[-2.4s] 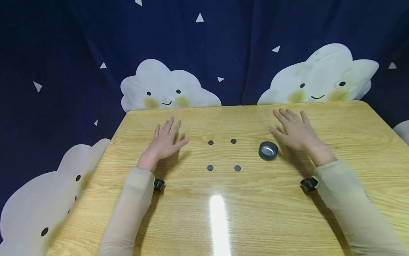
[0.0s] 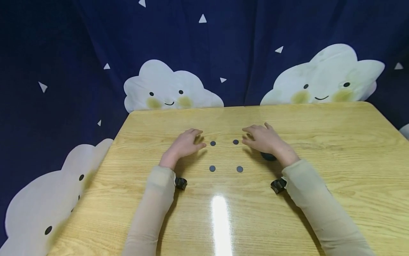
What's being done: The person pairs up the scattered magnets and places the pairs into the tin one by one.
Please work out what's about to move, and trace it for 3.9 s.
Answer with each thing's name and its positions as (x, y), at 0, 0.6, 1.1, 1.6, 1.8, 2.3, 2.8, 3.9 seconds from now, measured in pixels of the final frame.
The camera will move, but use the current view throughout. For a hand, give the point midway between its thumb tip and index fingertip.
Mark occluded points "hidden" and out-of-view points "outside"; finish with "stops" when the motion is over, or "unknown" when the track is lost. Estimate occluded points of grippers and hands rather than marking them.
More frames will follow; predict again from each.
small dark round magnet: (213, 143) (213, 143) (213, 143) (213, 143) (213, 143) (213, 144) (214, 145) (221, 146)
left hand: (206, 137) (211, 138) (213, 140) (214, 145) (215, 146) (216, 146) (217, 146) (222, 148)

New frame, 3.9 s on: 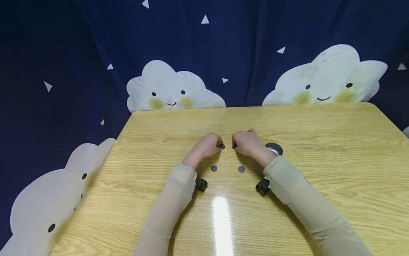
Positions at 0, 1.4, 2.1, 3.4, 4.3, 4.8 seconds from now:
small dark round magnet: (222, 146) (226, 148) (226, 148) (227, 149) (229, 150) (231, 150)
left hand: (224, 148) (227, 147) (231, 149) (233, 151) stops
right hand: (236, 147) (235, 147) (242, 145) (258, 145) (271, 150) (274, 150)

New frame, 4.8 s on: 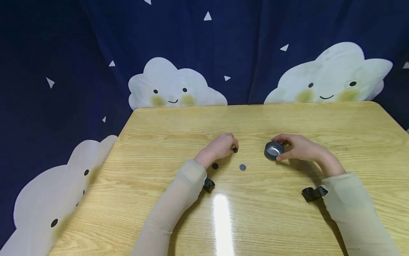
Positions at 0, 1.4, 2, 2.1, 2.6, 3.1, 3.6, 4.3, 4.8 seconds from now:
small dark round magnet: (233, 149) (234, 150) (237, 152) (239, 151) (248, 149) (252, 149) (258, 148) (267, 147) (271, 148)
small dark round magnet: (235, 150) (237, 151) (241, 153) (242, 152) (252, 150) (256, 149) (263, 148) (272, 148) (275, 148)
left hand: (237, 150) (238, 152) (241, 153) (243, 153) (253, 150) (259, 150) (266, 149) (274, 149) (278, 149)

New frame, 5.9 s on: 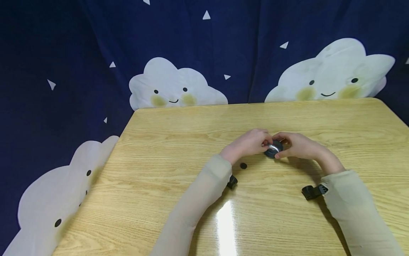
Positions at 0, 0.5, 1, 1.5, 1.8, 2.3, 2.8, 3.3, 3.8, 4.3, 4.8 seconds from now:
left hand: (272, 147) (259, 146) (244, 146) (236, 148) (232, 151) (228, 155) (224, 160) (223, 162) stops
right hand: (273, 148) (273, 147) (269, 146) (261, 145) (258, 147) (253, 151) (249, 155) (245, 160) (243, 162) stops

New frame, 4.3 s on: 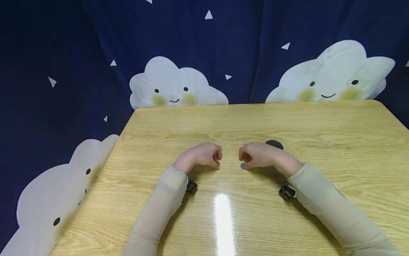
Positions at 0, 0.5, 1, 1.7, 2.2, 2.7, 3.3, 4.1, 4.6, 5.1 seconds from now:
small dark round magnet: (217, 164) (218, 162) (218, 161) (221, 161) (225, 161) (226, 161) (229, 160) stops
small dark round magnet: (243, 166) (242, 165) (241, 164) (238, 163) (237, 162) stops
left hand: (221, 164) (220, 163) (220, 162) (223, 161) (227, 162) (228, 162) (230, 161) (230, 161) (232, 161) (236, 163)
right hand: (244, 164) (244, 163) (244, 163) (241, 163) (240, 162) (238, 161) (237, 161) (237, 162) (239, 160) (249, 152)

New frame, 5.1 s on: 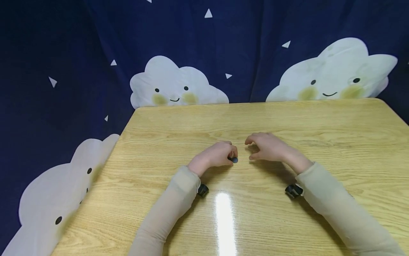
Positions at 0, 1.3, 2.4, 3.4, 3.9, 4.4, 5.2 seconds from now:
small dark round magnet: (231, 159) (233, 160) (235, 160) (248, 152) (255, 150) (264, 146) (270, 146)
small dark round magnet: (235, 160) (236, 161) (238, 161) (251, 153) (259, 151) (269, 146) (275, 146)
left hand: (236, 162) (238, 162) (239, 162) (252, 153) (260, 151) (269, 147) (276, 148)
right hand: (249, 151) (271, 147) stops

